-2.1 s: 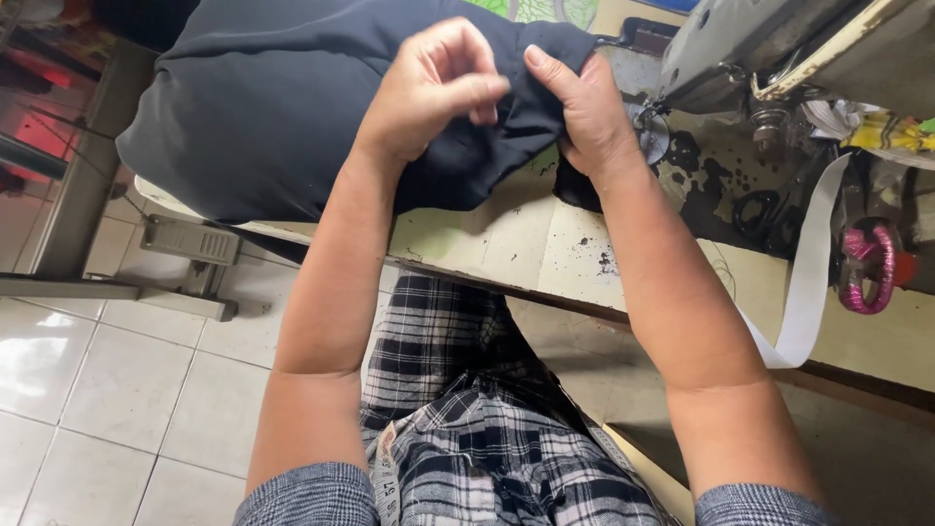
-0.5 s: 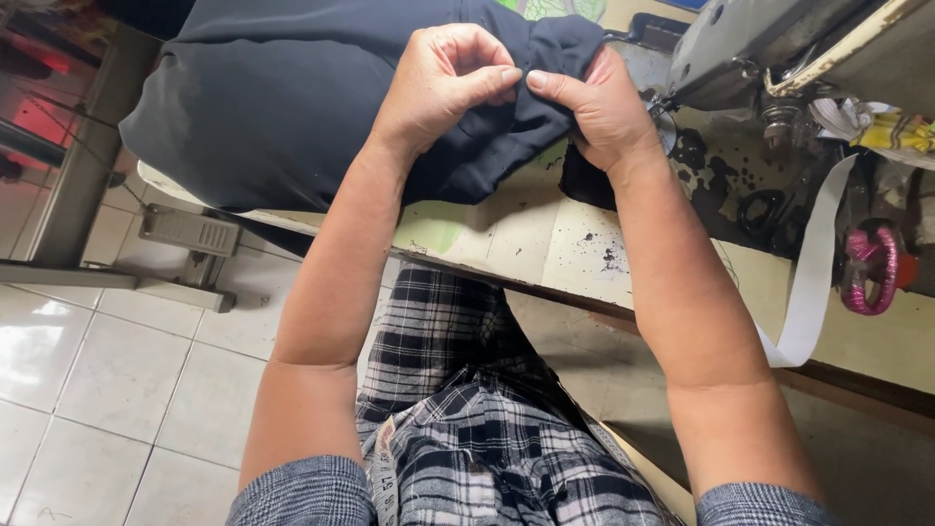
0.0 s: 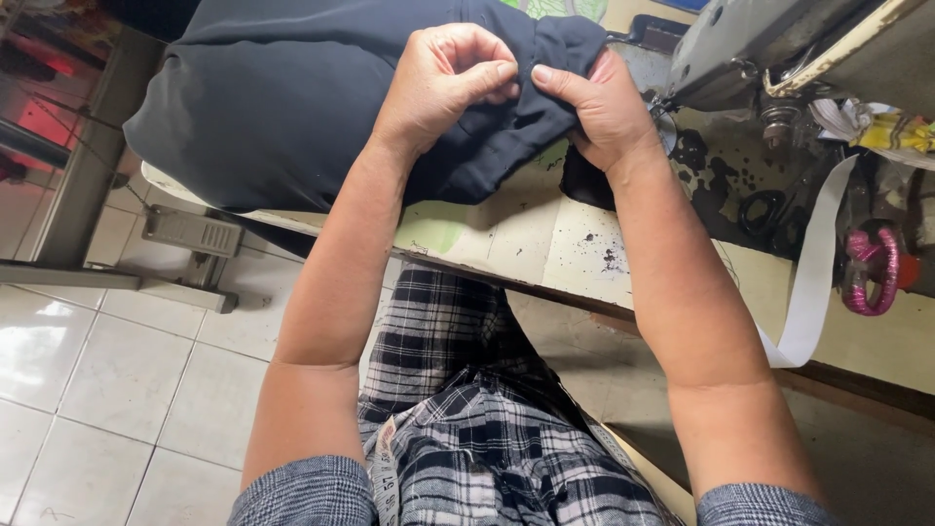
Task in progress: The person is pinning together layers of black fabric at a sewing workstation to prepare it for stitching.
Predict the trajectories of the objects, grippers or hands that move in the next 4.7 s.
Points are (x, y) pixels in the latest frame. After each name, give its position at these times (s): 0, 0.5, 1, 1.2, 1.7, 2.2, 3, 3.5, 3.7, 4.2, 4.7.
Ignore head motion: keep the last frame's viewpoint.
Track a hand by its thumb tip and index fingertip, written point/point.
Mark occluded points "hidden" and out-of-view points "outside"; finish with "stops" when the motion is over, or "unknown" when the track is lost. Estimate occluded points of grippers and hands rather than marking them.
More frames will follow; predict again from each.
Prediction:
black fabric garment: (343, 98) (349, 96) (349, 98) (348, 98) (350, 97) (355, 95) (360, 91) (362, 89) (355, 90) (361, 96) (364, 104)
left hand: (518, 66)/(512, 75) (516, 65)/(517, 65) (512, 69)/(510, 79) (510, 69)/(511, 79) (504, 71)/(499, 76) (509, 66)/(512, 78) (507, 72)/(503, 82) (525, 75)/(521, 86) (519, 65)/(514, 70) (473, 254)/(478, 265) (330, 356)/(313, 370)
right hand: (530, 71)/(528, 51) (529, 61)/(545, 34) (523, 68)/(543, 45) (524, 68)/(540, 47) (518, 70)/(538, 46) (522, 72)/(529, 52) (529, 66)/(556, 54) (538, 55)/(560, 37) (537, 55)/(559, 34) (547, 46)/(562, 24) (546, 49)/(534, 45)

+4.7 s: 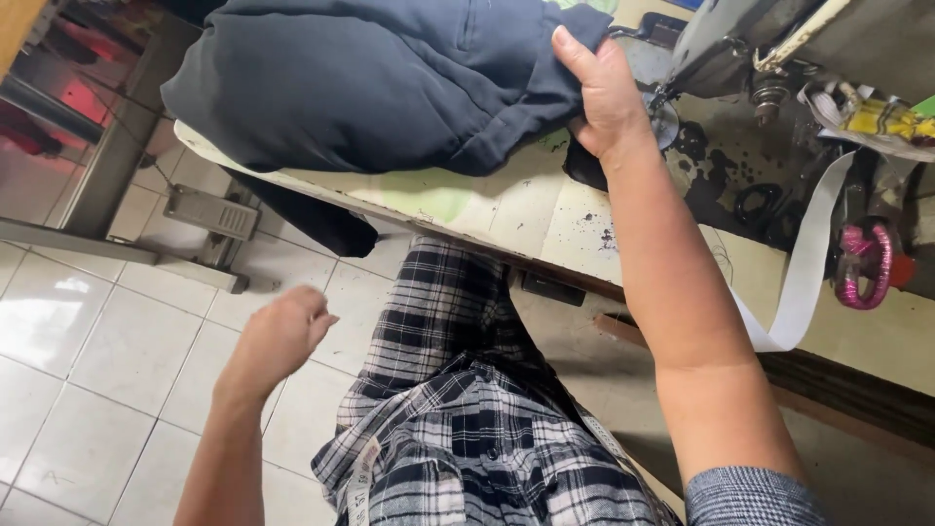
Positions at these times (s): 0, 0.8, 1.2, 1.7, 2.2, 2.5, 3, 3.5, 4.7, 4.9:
black fabric garment: (383, 73) (368, 62) (369, 53) (365, 60) (377, 73) (384, 70) (369, 71) (367, 68) (363, 74) (359, 74)
left hand: (332, 317)/(316, 330) (499, 24)/(494, 21) outside (543, 25)/outside (97, 136)/(110, 128) (162, 294)/(103, 260) (526, 44)/(525, 24) (539, 36)/(525, 27) (514, 21)/outside (510, 14)/(517, 14)
right hand: (554, 30)/(543, 28) (578, 9)/(542, 14) (589, 6)/(554, 12) (588, 9)/(554, 10) (580, 11)/(552, 9) (574, 59)/(567, 52) (555, 52)/(550, 36) (543, 52)/(541, 38) (542, 70)/(546, 44) (537, 71)/(545, 46)

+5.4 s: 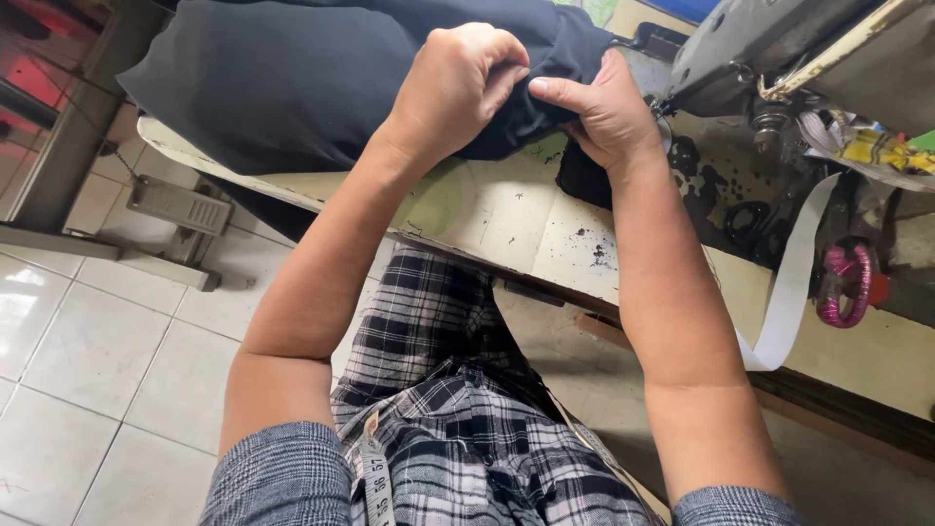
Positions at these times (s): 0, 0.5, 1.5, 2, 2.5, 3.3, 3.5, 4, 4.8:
black fabric garment: (348, 79) (347, 77) (373, 98) (374, 64) (355, 66) (363, 76) stops
left hand: (522, 68)/(521, 66) (528, 33)/(516, 58) unknown
right hand: (530, 87)/(567, 52) (545, 53)/(542, 47) (574, 26)/(550, 43) (542, 75)/(542, 55) (535, 57)/(527, 60) (535, 56)/(527, 69) (534, 59)/(522, 60) (531, 61)/(524, 65) (538, 55)/(530, 57)

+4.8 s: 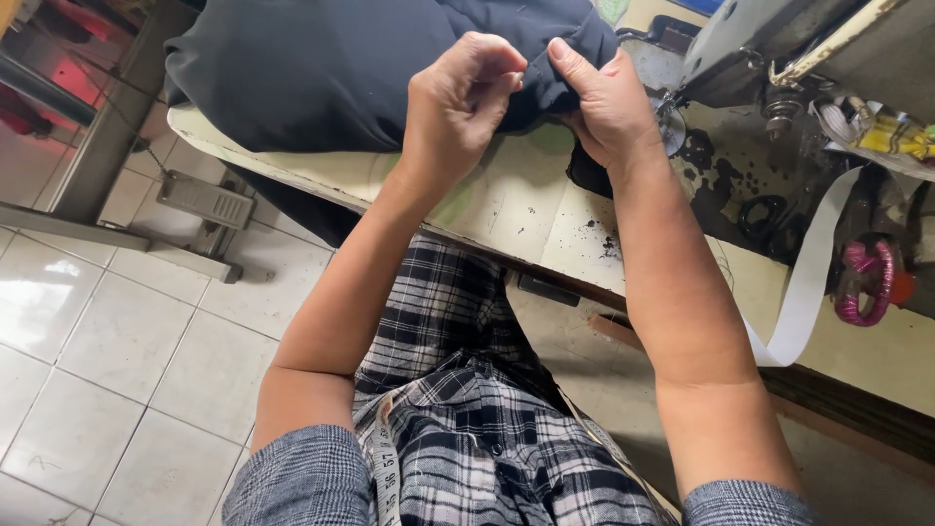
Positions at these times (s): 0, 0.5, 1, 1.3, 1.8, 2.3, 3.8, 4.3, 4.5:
black fabric garment: (374, 69) (377, 69) (375, 69) (355, 71) (367, 65) (364, 64) (305, 33) stops
left hand: (509, 74)/(518, 68) (528, 82)/(546, 72) (485, 84)/(508, 79) (443, 49)/(464, 20) (516, 33)/(507, 38) (497, 17)/(493, 15) outside outside outside
right hand: (547, 43)/(540, 46) (542, 46)/(550, 68) (539, 52)/(531, 56) (544, 49)/(534, 46) (555, 54)/(539, 47) (570, 35)/(562, 20) (469, 45)/(483, 10) (476, 34)/(485, 29) (481, 34)/(490, 34)

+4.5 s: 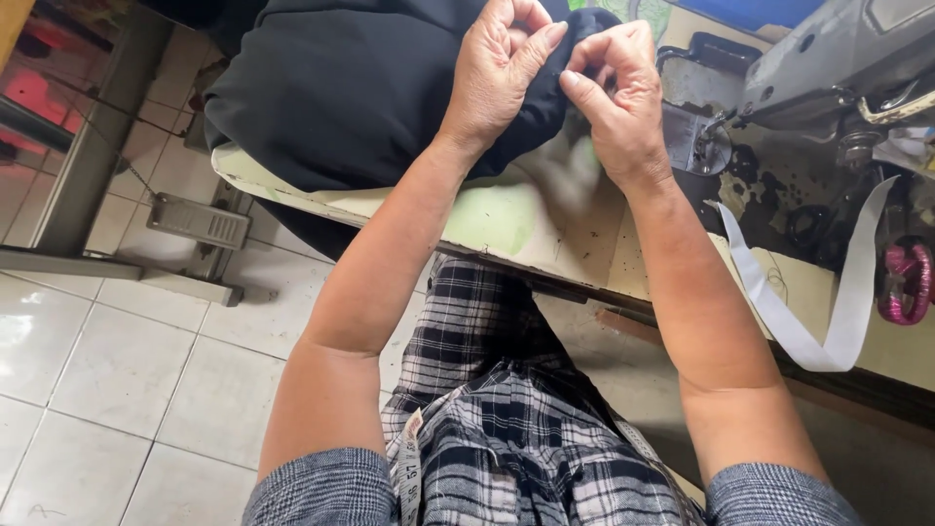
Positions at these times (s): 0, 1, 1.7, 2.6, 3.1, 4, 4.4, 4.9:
black fabric garment: (387, 83) (391, 77) (387, 82) (389, 77) (384, 72) (405, 65) (424, 73) (407, 80)
left hand: (563, 27)/(543, 38) (554, 27)/(539, 37) (554, 28)/(540, 37) (544, 14)/(536, 23) (549, 14)/(550, 12) (571, 33)/(557, 28) (569, 71)/(566, 45) (468, 114)/(513, 66)
right hand: (563, 74)/(573, 74) (479, 242)/(463, 241) (557, 66)/(565, 79) (535, 269)/(519, 290) (566, 71)/(582, 42) (623, 45)/(617, 30) (627, 54)/(610, 33) (578, 91)/(557, 80)

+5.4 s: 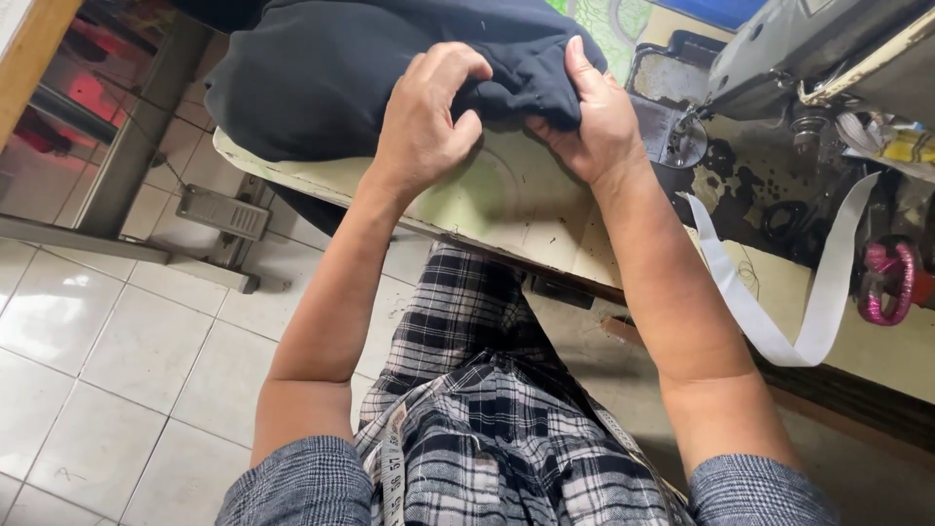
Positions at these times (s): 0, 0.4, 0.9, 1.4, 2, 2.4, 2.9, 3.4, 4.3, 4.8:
black fabric garment: (383, 67) (388, 74) (395, 74) (392, 79) (390, 83) (389, 78) (393, 81) (398, 78) (398, 79) (395, 68)
left hand: (459, 120)/(484, 81) (519, 105)/(522, 94) (516, 102)/(516, 113) (459, 152)/(459, 158) (529, 106)/(533, 96) (477, 141)/(496, 133) (525, 112)/(534, 105) (525, 84)/(526, 58) (501, 82)/(502, 81) (450, 170)/(452, 170)
right hand: (571, 35)/(543, 46) (572, 41)/(536, 49) (564, 43)/(534, 53) (538, 66)/(528, 60) (540, 62)/(543, 58) (551, 53)/(550, 55) (555, 49)/(557, 56) (560, 45)/(559, 31) (556, 48)/(553, 32) (558, 47)/(568, 35)

